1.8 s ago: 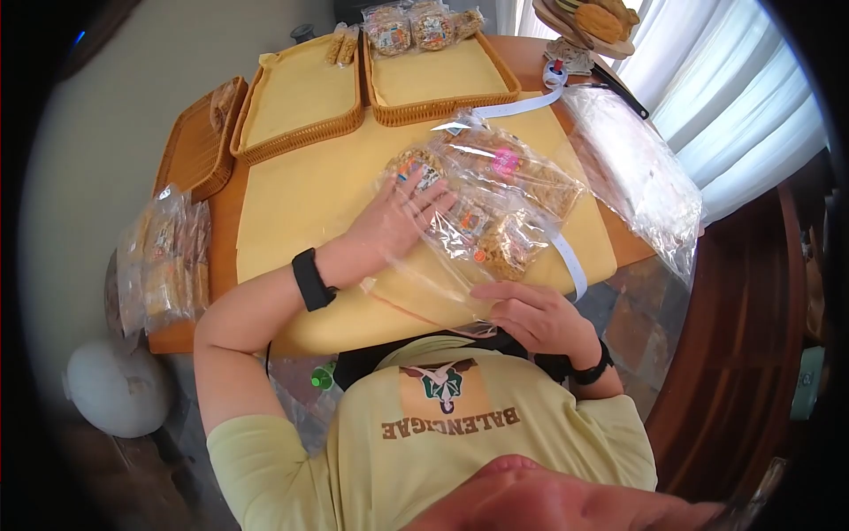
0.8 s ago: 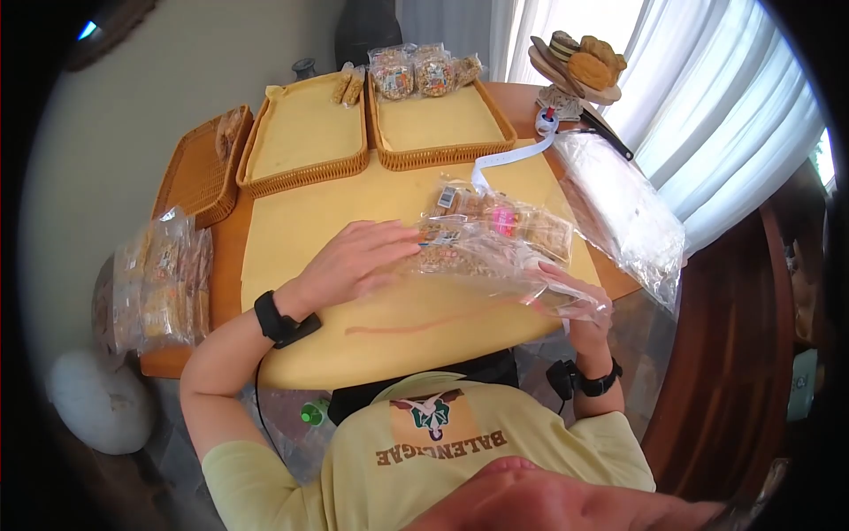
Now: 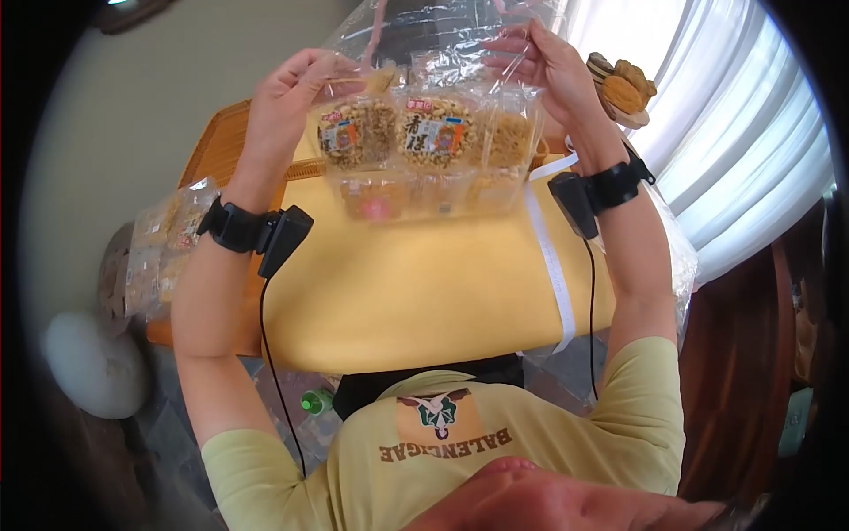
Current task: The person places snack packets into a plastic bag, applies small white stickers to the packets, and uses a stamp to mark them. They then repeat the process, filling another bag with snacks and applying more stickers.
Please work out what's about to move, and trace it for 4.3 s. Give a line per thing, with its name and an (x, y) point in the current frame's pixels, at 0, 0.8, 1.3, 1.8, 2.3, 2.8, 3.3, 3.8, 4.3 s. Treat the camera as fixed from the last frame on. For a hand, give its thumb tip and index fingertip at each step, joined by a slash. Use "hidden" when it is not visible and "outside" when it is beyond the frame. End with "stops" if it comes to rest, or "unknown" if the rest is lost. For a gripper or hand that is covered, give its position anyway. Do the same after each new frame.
clear plastic bag filled with snack packets: (431, 139) (416, 248) (419, 247) (421, 243) (428, 241) (418, 239) (414, 194) (417, 264) (423, 255)
left hand: (325, 62)/(349, 70) (332, 269)/(334, 303) (341, 283)/(325, 305) (395, 332)/(413, 268) (372, 316)/(393, 260) (348, 289)/(383, 256) (313, 178)/(312, 157) (341, 213)/(339, 205) (329, 217)/(334, 186)
right hand: (540, 23)/(501, 36) (498, 237)/(499, 261) (488, 234)/(493, 250) (490, 231)/(502, 252) (523, 255)/(512, 226) (503, 279)/(472, 251) (507, 165)/(495, 163) (468, 195)/(463, 195) (532, 205)/(531, 195)

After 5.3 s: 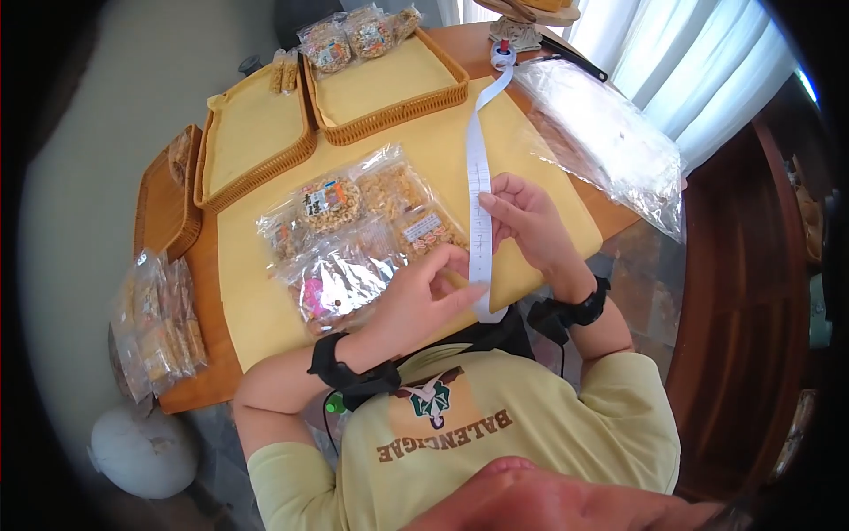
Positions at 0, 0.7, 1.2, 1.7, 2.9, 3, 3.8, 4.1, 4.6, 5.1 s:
clear plastic bag filled with snack packets: (358, 236) (358, 236) (358, 236) (358, 236) (353, 249) (349, 251) (360, 240) (357, 241) (345, 246) (345, 248)
white sticker roll strip: (479, 192) (455, 191) (448, 161) stops
small white sticker: hidden (465, 261) (509, 220) hidden (329, 217) stops
red and gray stamp: (504, 45) (504, 45) (504, 45) (504, 45) (504, 45) (504, 45) (505, 47) (498, 52) (480, 65) (453, 86)
left hand: (477, 292)/(469, 271) (458, 271)/(459, 259) (472, 314)/(481, 284) (280, 231)/(284, 222) (296, 246)/(302, 233) (298, 248)/(303, 225) (275, 238)/(284, 226) (275, 238)/(284, 225) (275, 237)/(283, 230) (277, 239)/(276, 216)
right hand: (483, 197)/(479, 201) (477, 270)/(474, 252) (521, 227)/(519, 214) (328, 202)/(334, 194) (348, 222)/(338, 213) (365, 233)/(348, 219) (505, 50)/(513, 39) (500, 49)/(511, 42) (518, 47)/(521, 41) (451, 91)/(445, 83)

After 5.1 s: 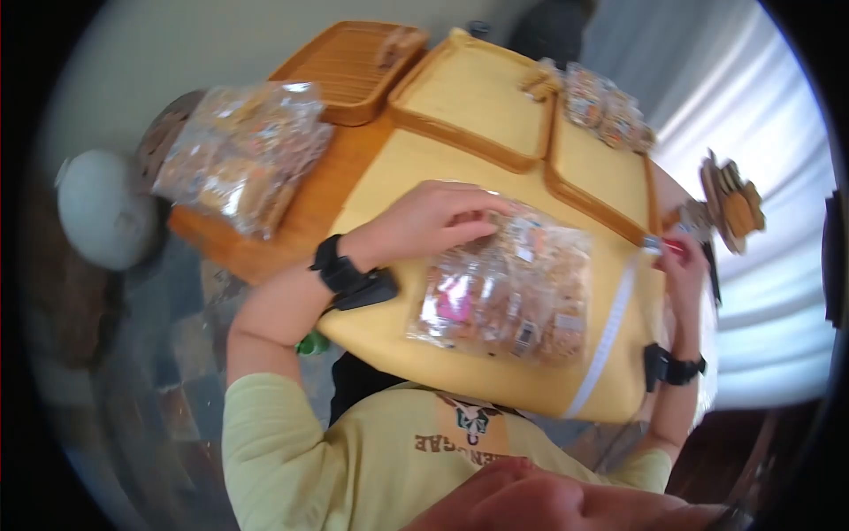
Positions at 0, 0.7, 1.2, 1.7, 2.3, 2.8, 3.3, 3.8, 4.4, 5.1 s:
red and gray stamp: (666, 247) (522, 242) (532, 257) (530, 264) (524, 240) (535, 246) (530, 240) (568, 245) (546, 241) (531, 246)
gray stamp cap: (650, 243) (499, 243) (502, 249) (495, 248) (513, 232) (538, 244) (531, 236) (505, 221) (475, 207) (473, 210)
left hand: (485, 230)/(504, 213) (502, 263)/(505, 234) (509, 277)/(491, 245) (501, 260)/(491, 259) (513, 255)/(507, 228) (521, 272)/(523, 245) (526, 263)/(507, 240) (506, 200)/(484, 233) (499, 215)/(468, 230) (496, 222)/(463, 227)
right hand: (660, 246)/(661, 237) (516, 244)/(515, 229) (515, 264)/(525, 244) (510, 268)/(522, 248) (529, 247)/(530, 222) (555, 232)/(539, 224) (545, 243)/(541, 235) (565, 252)/(569, 230) (543, 251)/(546, 241) (529, 255)/(529, 240)

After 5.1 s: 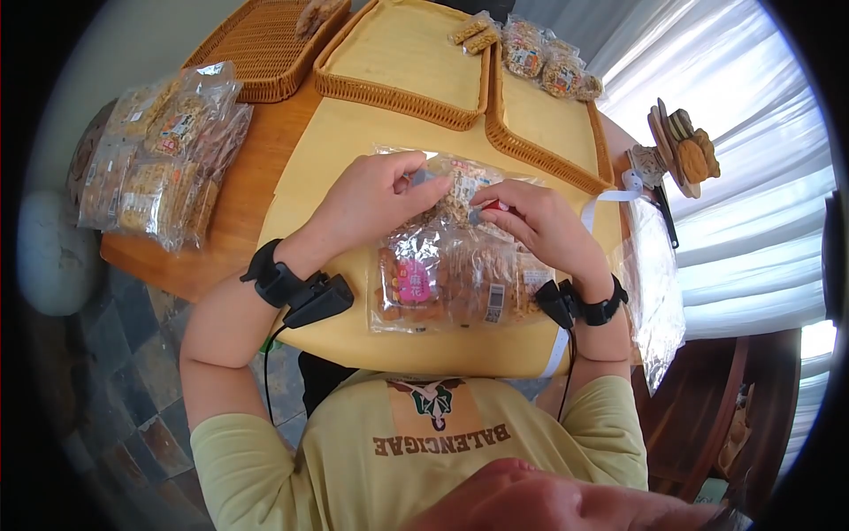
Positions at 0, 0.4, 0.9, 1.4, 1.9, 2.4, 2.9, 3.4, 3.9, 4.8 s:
red and gray stamp: (488, 210) (484, 212) (479, 215) (475, 211) (520, 191) (490, 204) (473, 204) (502, 182) (489, 186) (484, 196)
gray stamp cap: (418, 178) (419, 181) (419, 201) (423, 207) (423, 196) (421, 199) (422, 201) (421, 188) (450, 184) (445, 196)
left hand: (446, 188)/(409, 197) (443, 189)/(408, 198) (447, 210)/(408, 224) (450, 216)/(408, 230) (449, 208)/(413, 224) (446, 210)/(413, 222) (444, 212)/(411, 225) (445, 200)/(419, 216) (452, 200)/(447, 191) (454, 221)/(447, 193)
right hand: (485, 219)/(484, 203) (484, 218)/(482, 206) (476, 221)/(491, 210) (467, 219)/(486, 208) (520, 202)/(525, 197) (484, 212)/(491, 203) (471, 209)/(492, 203) (497, 189)/(504, 185) (488, 187)/(476, 195) (481, 197)/(465, 203)

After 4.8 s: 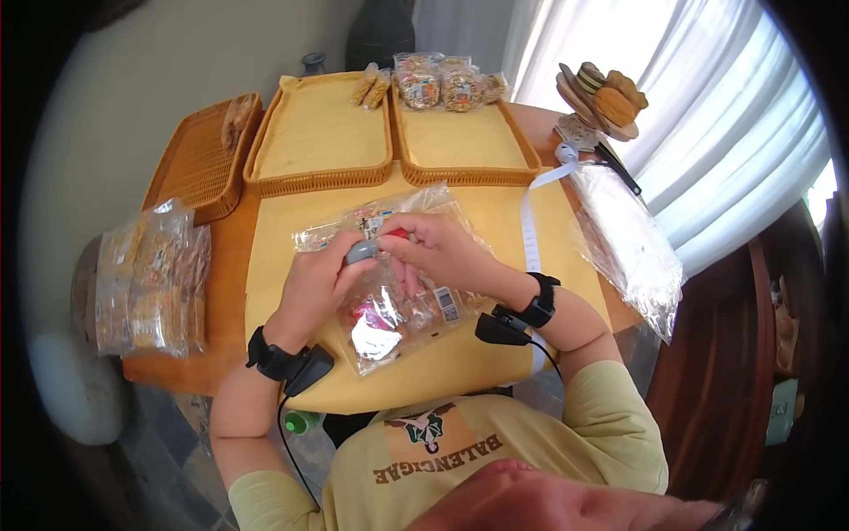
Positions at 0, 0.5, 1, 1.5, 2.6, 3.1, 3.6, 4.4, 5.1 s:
clear plastic bag filled with snack packets: (395, 279) (395, 279) (416, 271) (416, 267) (402, 269) (371, 270) (110, 269) (147, 274) (147, 274)
small white sticker: (395, 246) (395, 246) (395, 246) (395, 246) (396, 246) (378, 266) hidden hidden hidden
red and gray stamp: (393, 238) (395, 235) (602, 157) (586, 147) (572, 145) stops
gray stamp cap: (361, 251) (367, 244) (588, 153) hidden hidden hidden hidden hidden hidden
left hand: (377, 268)/(363, 247) (374, 270)/(365, 218) (343, 246)/(350, 224) (340, 239)/(346, 229) (329, 251)/(321, 275) (282, 254)/(291, 240) (56, 218)/(59, 226) (82, 203)/(86, 182) (450, 326)/(472, 303)
right hand: (386, 241)/(380, 250) (388, 235)/(382, 245) (601, 156)/(598, 158) (578, 149)/(579, 152) (456, 222)/(462, 230) (439, 239)/(438, 247) (133, 217)/(138, 228) (252, 273)/(267, 272) (608, 279)/(606, 270)

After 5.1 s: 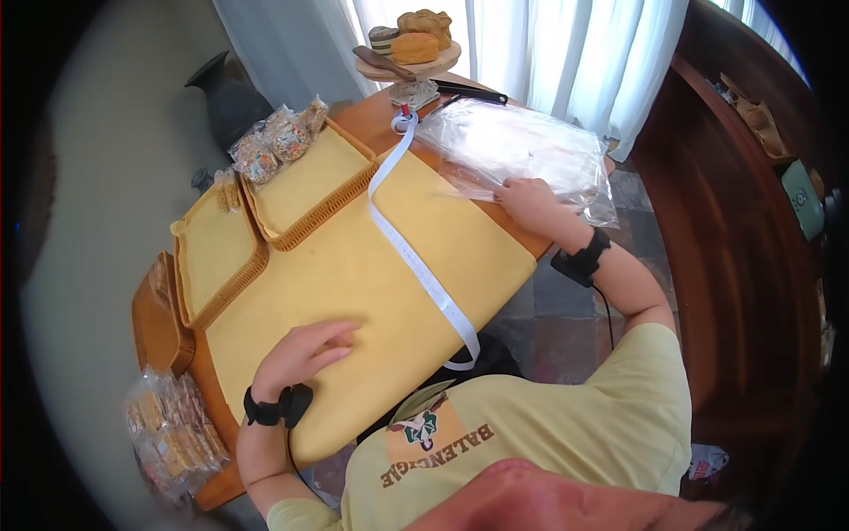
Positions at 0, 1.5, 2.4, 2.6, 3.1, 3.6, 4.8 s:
empty clear plastic bag: (517, 157) (317, 336) (321, 337) (328, 354) (313, 340) (315, 331) (322, 311)
left hand: (346, 354)/(355, 325) (277, 362)/(248, 336) (294, 335)/(294, 326) (304, 347)/(306, 351) (286, 329)/(300, 331) (300, 336)/(304, 337) (300, 327)/(307, 329)
right hand: (506, 207)/(501, 199) (327, 330)/(309, 317) (330, 334)/(325, 312) (326, 341)/(324, 322) (314, 344)/(312, 326) (312, 340)/(310, 325) (321, 336)/(329, 328)

